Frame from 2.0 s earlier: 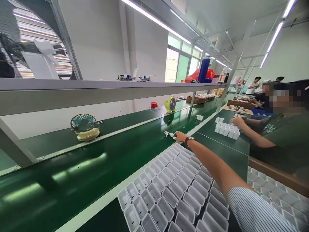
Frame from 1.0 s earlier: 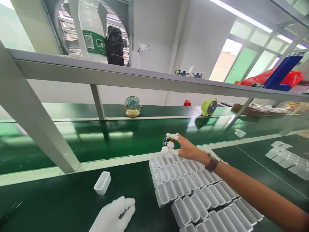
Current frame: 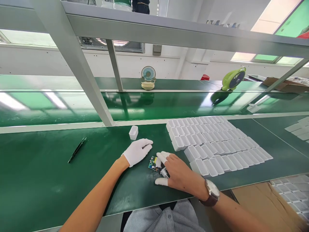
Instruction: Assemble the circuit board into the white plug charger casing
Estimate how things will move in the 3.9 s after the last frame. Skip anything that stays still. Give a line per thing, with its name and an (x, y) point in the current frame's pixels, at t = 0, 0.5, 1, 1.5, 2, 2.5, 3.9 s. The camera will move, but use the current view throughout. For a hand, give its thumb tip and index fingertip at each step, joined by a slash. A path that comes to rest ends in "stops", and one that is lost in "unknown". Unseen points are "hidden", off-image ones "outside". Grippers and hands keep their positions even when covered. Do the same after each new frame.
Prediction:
circuit board with wired white plug cap: (158, 166) (155, 157) (154, 156) (156, 151) (159, 151) (159, 150) (156, 149)
left hand: (150, 146)/(153, 144) (150, 150)/(153, 147) (152, 161)/(154, 154) (154, 158)/(156, 145) (156, 157)/(158, 144) (156, 157)/(158, 144) (153, 157)/(156, 135)
right hand: (158, 180)/(159, 158) (157, 162)/(158, 159) (157, 162)/(156, 149) (159, 160)/(160, 145) (162, 160)/(164, 147) (162, 160)/(165, 147) (159, 157)/(159, 142)

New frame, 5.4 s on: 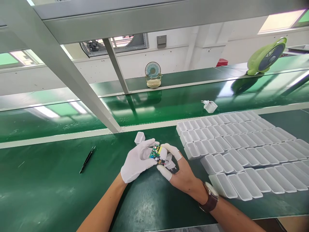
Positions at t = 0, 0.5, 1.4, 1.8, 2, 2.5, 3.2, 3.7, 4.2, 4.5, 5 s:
circuit board with wired white plug cap: (162, 156) (163, 155) (161, 157) (162, 158) (161, 159) (157, 162) (156, 164) stops
white charger casing: (140, 138) (140, 139) (147, 147) (145, 152) (144, 154) (149, 160) stops
left hand: (157, 162)/(154, 141) (140, 143)/(134, 130) (158, 164)/(152, 136) unknown
right hand: (162, 166)/(165, 146) (164, 163)/(167, 145) (162, 166)/(164, 147) (165, 165)/(164, 148) (163, 166)/(163, 150) (162, 170)/(159, 153) stops

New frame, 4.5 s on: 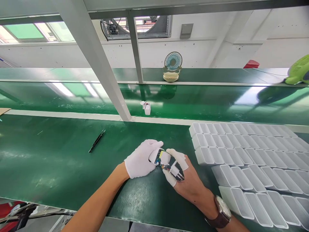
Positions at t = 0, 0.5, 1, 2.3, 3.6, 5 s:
left hand: (153, 161)/(162, 143) (154, 160)/(163, 144) (154, 159)/(163, 144) (154, 160)/(163, 143) (153, 161)/(163, 145) (159, 165)/(166, 149)

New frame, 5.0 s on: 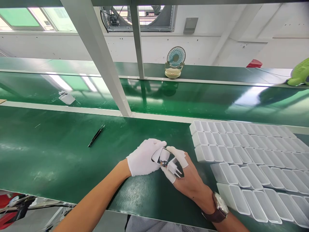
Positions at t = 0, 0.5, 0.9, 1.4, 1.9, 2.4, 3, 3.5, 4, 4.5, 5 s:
circuit board with wired white plug cap: (167, 159) (163, 156) (159, 152) (157, 148) (160, 148) (160, 150) (161, 149) (160, 146) (159, 149) stops
white charger casing: (158, 155) (159, 154) (158, 152) (161, 155) (164, 157) (166, 160) (169, 158) (169, 156) (167, 157) stops
left hand: (158, 162)/(166, 146) (159, 161)/(165, 147) (158, 154)/(162, 140) (160, 152)/(158, 144) (154, 151)/(150, 137) (159, 168)/(165, 169) (165, 176)/(170, 156) (161, 178)/(164, 157) (161, 169)/(170, 158) (147, 167)/(156, 165) (152, 164)/(160, 162)
right hand: (168, 166)/(169, 148) (169, 164)/(170, 153) (171, 162)/(167, 153) (169, 163)/(163, 157) (168, 164)/(165, 151) (170, 169)/(167, 156) (166, 191)/(156, 173) (162, 183)/(160, 162) (178, 184)/(169, 172) (178, 179)/(175, 189) (173, 175)/(170, 184)

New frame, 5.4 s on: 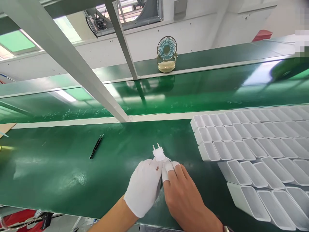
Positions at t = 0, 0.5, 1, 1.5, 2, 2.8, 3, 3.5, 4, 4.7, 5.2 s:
circuit board with wired white plug cap: (159, 154) (159, 153) (160, 153) (156, 157) (156, 162) (156, 162) (155, 161) (162, 154) (169, 148) (165, 159) (157, 176)
white charger casing: (165, 161) (164, 162) (163, 161) (164, 171) (168, 177) (168, 179) (166, 178) (162, 175) (160, 161) (165, 164) (155, 172)
left hand: (155, 171)/(160, 171) (152, 173)/(162, 167) (155, 170)/(154, 156) (170, 175)/(155, 153) (172, 180)/(163, 159) (171, 180)/(165, 163) (170, 179)/(164, 161) (167, 178)/(157, 157) (160, 167)/(155, 152) (159, 167)/(159, 152) (151, 162)/(159, 153)
right hand: (171, 179)/(169, 191) (172, 173)/(173, 182) (168, 168)/(167, 170) (169, 170)/(160, 167) (170, 171)/(160, 169) (168, 171)/(160, 172) (168, 170)/(159, 170) (168, 169)/(158, 167) (169, 168)/(167, 154) (169, 171)/(166, 158) (161, 192)/(161, 178)

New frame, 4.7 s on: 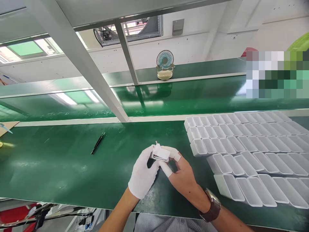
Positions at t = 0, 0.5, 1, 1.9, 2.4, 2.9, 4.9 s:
circuit board with wired white plug cap: (160, 152) (152, 165) (149, 167) (157, 159) (165, 140) hidden (154, 146)
white charger casing: (160, 157) (151, 161) (152, 159) (155, 156) (157, 153) (158, 160) (160, 151)
left hand: (155, 160)/(156, 147) (148, 154)/(155, 147) (149, 152)/(154, 149) (155, 160)/(151, 147) (156, 163)/(149, 147) (159, 168)/(152, 150) (152, 156)/(156, 157)
right hand: (163, 162)/(161, 150) (156, 177)/(156, 163) (162, 176)/(155, 166) (156, 175)/(154, 155) (165, 158)/(163, 147) (163, 154)/(155, 153) (164, 163)/(165, 162)

